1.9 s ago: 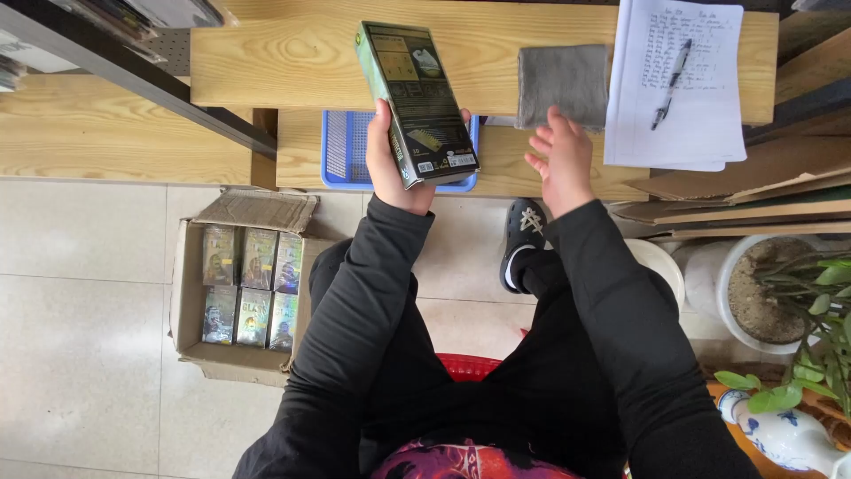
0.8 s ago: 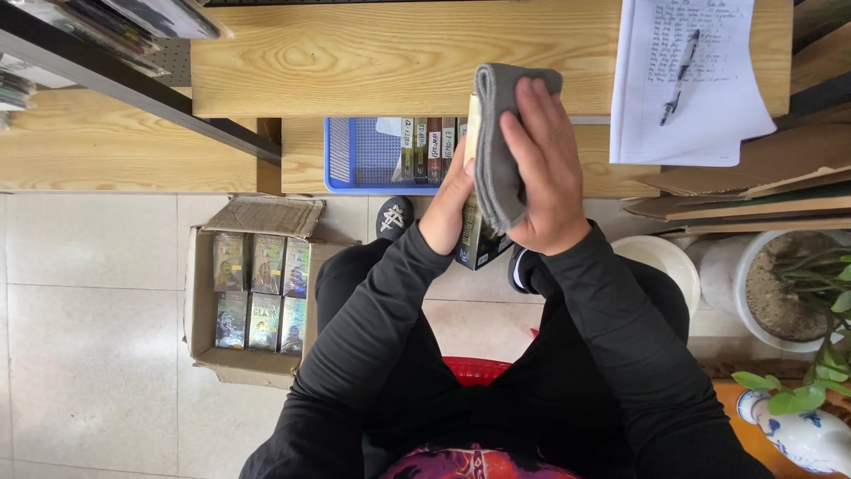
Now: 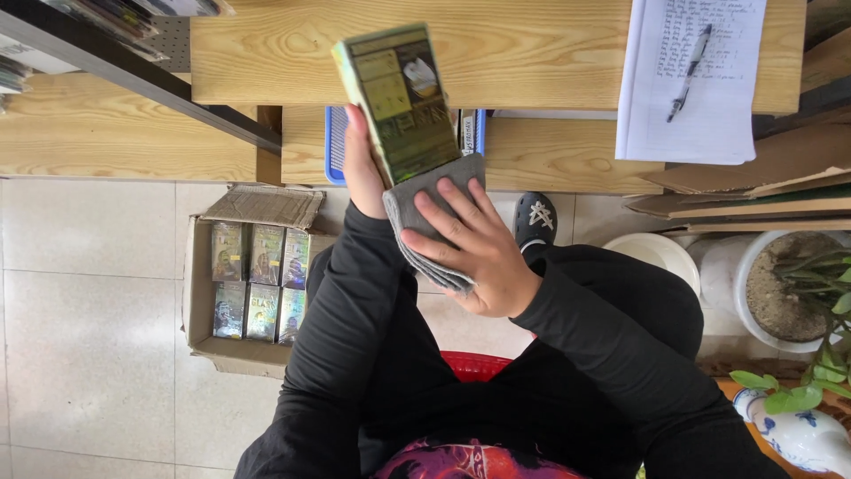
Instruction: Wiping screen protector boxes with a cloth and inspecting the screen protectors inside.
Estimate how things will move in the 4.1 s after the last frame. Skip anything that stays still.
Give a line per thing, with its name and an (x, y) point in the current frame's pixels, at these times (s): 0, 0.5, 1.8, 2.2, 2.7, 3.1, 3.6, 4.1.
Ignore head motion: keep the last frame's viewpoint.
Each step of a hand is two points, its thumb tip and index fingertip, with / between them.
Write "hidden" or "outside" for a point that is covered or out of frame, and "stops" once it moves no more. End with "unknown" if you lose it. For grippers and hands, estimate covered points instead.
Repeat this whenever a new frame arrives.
green and gold screen protector box: (408, 120) (487, 168) (448, 142) (498, 204) (483, 147) (426, 133) (452, 149) (515, 211)
folded gray cloth: (436, 216) (532, 136) (539, 182) (524, 158) (485, 196) (442, 255) (571, 169) (594, 181)
left hand: (354, 108)/(387, 74) (474, 145)/(485, 105) (414, 118)/(453, 88) (500, 172)/(525, 138) (439, 129)/(496, 119) (368, 124)/(434, 95) (411, 136)/(460, 108) (510, 197)/(537, 163)
right hand: (430, 286)/(397, 239) (517, 184)/(539, 116) (602, 155)/(546, 117) (504, 206)/(534, 118) (444, 262)/(420, 204) (432, 324)/(393, 270) (637, 139)/(595, 122) (634, 204)/(571, 139)

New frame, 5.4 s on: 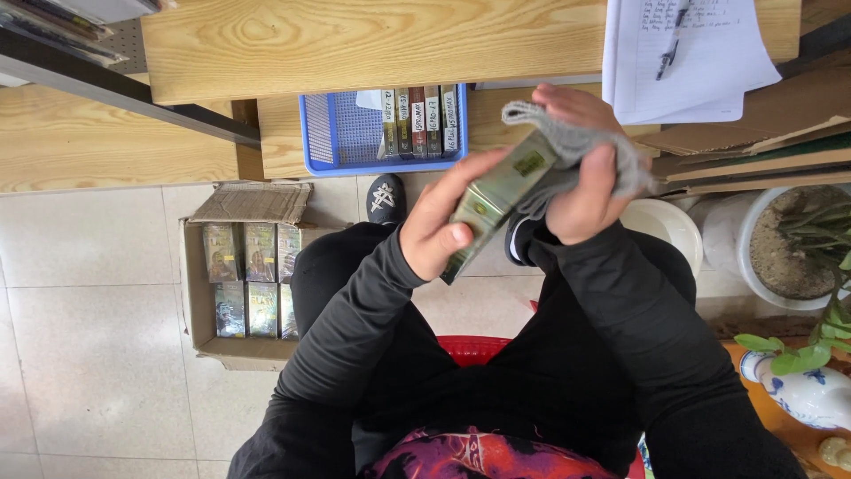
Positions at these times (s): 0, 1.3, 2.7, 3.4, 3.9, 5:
green and gold screen protector box: (495, 197) (471, 190) (365, 125) (458, 167) (391, 129) (411, 99)
folded gray cloth: (574, 153) (578, 137) (472, 226) (509, 122) (462, 187) (497, 154)
left hand: (464, 233)/(505, 153) (407, 170)/(495, 136) (300, 104)/(334, 71) (407, 119)/(437, 89) (326, 102)/(358, 84) (421, 126)/(406, 92)
right hand: (600, 148)/(553, 118) (628, 106)/(648, 70) (494, 236)/(453, 198) (498, 162)/(501, 83) (464, 202)/(441, 153) (502, 168)/(516, 102)

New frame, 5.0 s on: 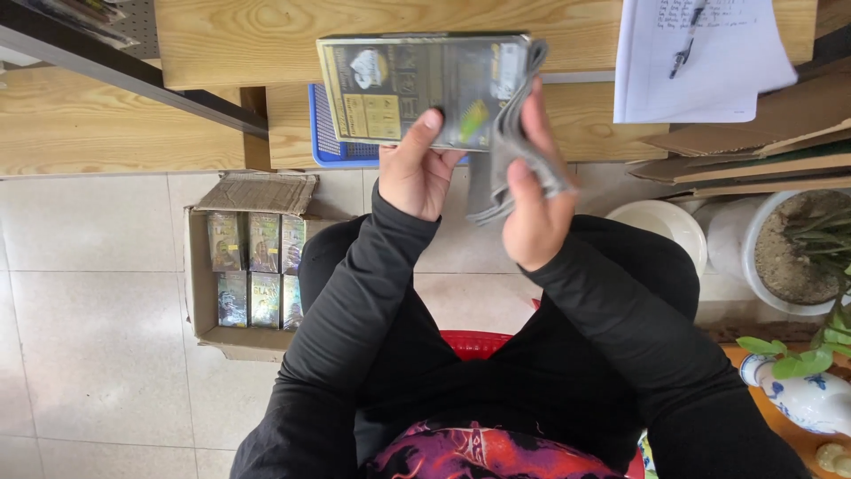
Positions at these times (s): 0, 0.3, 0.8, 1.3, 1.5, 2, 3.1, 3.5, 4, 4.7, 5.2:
green and gold screen protector box: (425, 90) (453, 107) (384, 80) (411, 97) (400, 103) (472, 77) (431, 114) (453, 112) (458, 108) (469, 150) (443, 112)
folded gray cloth: (512, 146) (555, 115) (488, 157) (508, 172) (520, 135) (470, 153) (521, 98) (460, 174) (462, 169) (555, 105) (456, 177)
left hand: (435, 118)/(420, 84) (478, 137)/(463, 111) (415, 108)/(380, 83) (353, 103)/(426, 50) (345, 87)/(409, 52) (440, 125)/(475, 104) (400, 86)/(402, 60) (452, 124)/(436, 74) (443, 105)/(441, 71) (456, 112)/(438, 65) (426, 100)/(412, 60)
right hand: (517, 161)/(534, 95) (525, 128)/(581, 63) (497, 142)/(503, 101) (515, 129)/(497, 100) (536, 134)/(522, 93) (450, 237)/(447, 131) (537, 127)/(534, 106) (473, 217)/(439, 170) (467, 233)/(444, 169) (581, 98)/(553, 69) (455, 202)/(442, 159)

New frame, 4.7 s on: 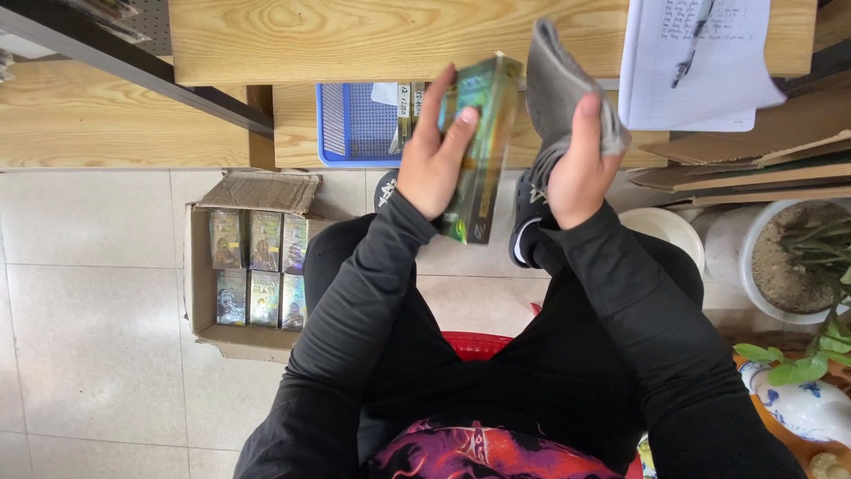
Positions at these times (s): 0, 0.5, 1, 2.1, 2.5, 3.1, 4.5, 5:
green and gold screen protector box: (479, 149) (453, 112) (499, 150) (473, 113) (398, 89) (492, 188) (392, 87) (410, 88)
folded gray cloth: (565, 106) (467, 174) (571, 87) (484, 139) (434, 196) (511, 102) (476, 193) (433, 174)
left hand: (468, 112)/(450, 66) (438, 99)/(423, 61) (485, 135)/(441, 68) (444, 104)/(479, 91) (347, 67)/(393, 43) (481, 127)/(508, 106) (333, 57)/(371, 33) (363, 69)/(415, 50)
right hand: (591, 99)/(563, 72) (465, 199)/(453, 157) (576, 91)/(567, 51) (456, 192)/(464, 116) (429, 239)/(399, 193) (499, 143)/(506, 66) (484, 194)/(460, 164) (432, 224)/(416, 164)

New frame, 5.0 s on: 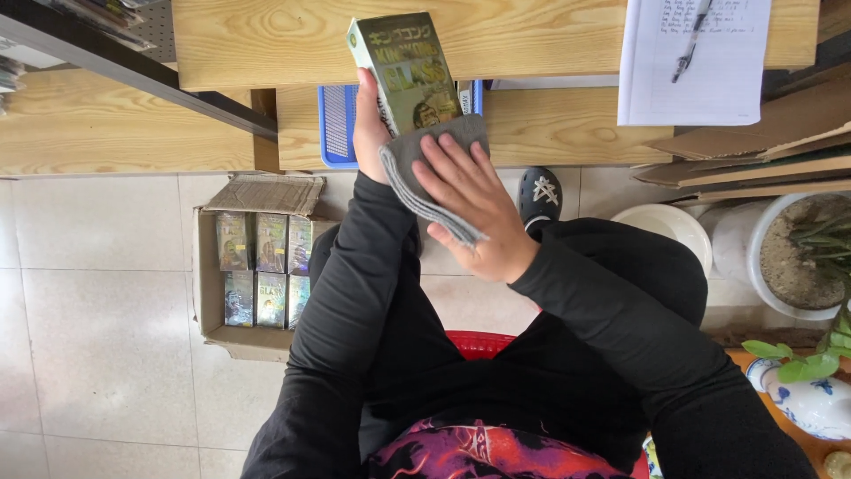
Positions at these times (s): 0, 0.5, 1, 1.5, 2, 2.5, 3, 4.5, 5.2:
green and gold screen protector box: (410, 90) (485, 180) (504, 171) (508, 167) (418, 102) (407, 90) (418, 118) (468, 123) (476, 98)
folded gray cloth: (432, 176) (506, 101) (587, 131) (654, 112) (562, 117) (513, 164) (532, 154) (576, 26) (576, 26)
left hand: (362, 73)/(414, 54) (475, 126)/(504, 110) (517, 167)/(525, 130) (519, 170)/(528, 120) (358, 97)/(395, 57) (405, 127)/(370, 97) (432, 150)/(395, 120) (437, 111)/(448, 64) (505, 138)/(430, 50)
right hand: (431, 225)/(416, 166) (489, 145)/(507, 68) (585, 184)/(536, 116) (600, 195)/(540, 124) (607, 83)/(566, 78) (535, 145)/(498, 118) (553, 125)/(505, 102) (586, 69)/(589, 38) (533, 84)/(516, 97)

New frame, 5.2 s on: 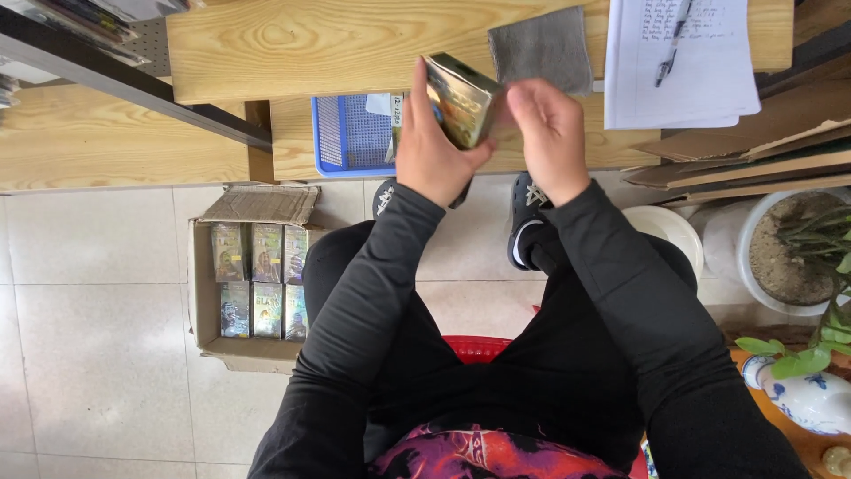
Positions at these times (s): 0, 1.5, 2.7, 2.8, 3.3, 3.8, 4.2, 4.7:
green and gold screen protector box: (461, 106) (483, 127) (462, 106) (461, 106) (491, 111) (497, 72) (477, 93) (389, 71)
stack of screen protectors in white sleeves: hidden hidden (459, 102) (458, 102) hidden hidden hidden (528, 65)
left hand: (491, 145)/(414, 62) (472, 163)/(469, 80) (484, 137)/(419, 59) (470, 129)/(416, 60) (499, 137)/(421, 56) (454, 109)/(430, 82) (456, 117)/(412, 79) (332, 70)/(327, 69)
right hand: (514, 92)/(499, 105) (516, 108)/(509, 90) (467, 151)/(500, 133) (462, 152)/(503, 137) (525, 93)/(553, 90) (581, 48)/(602, 41) (560, 64)/(520, 59) (547, 60)/(544, 54)

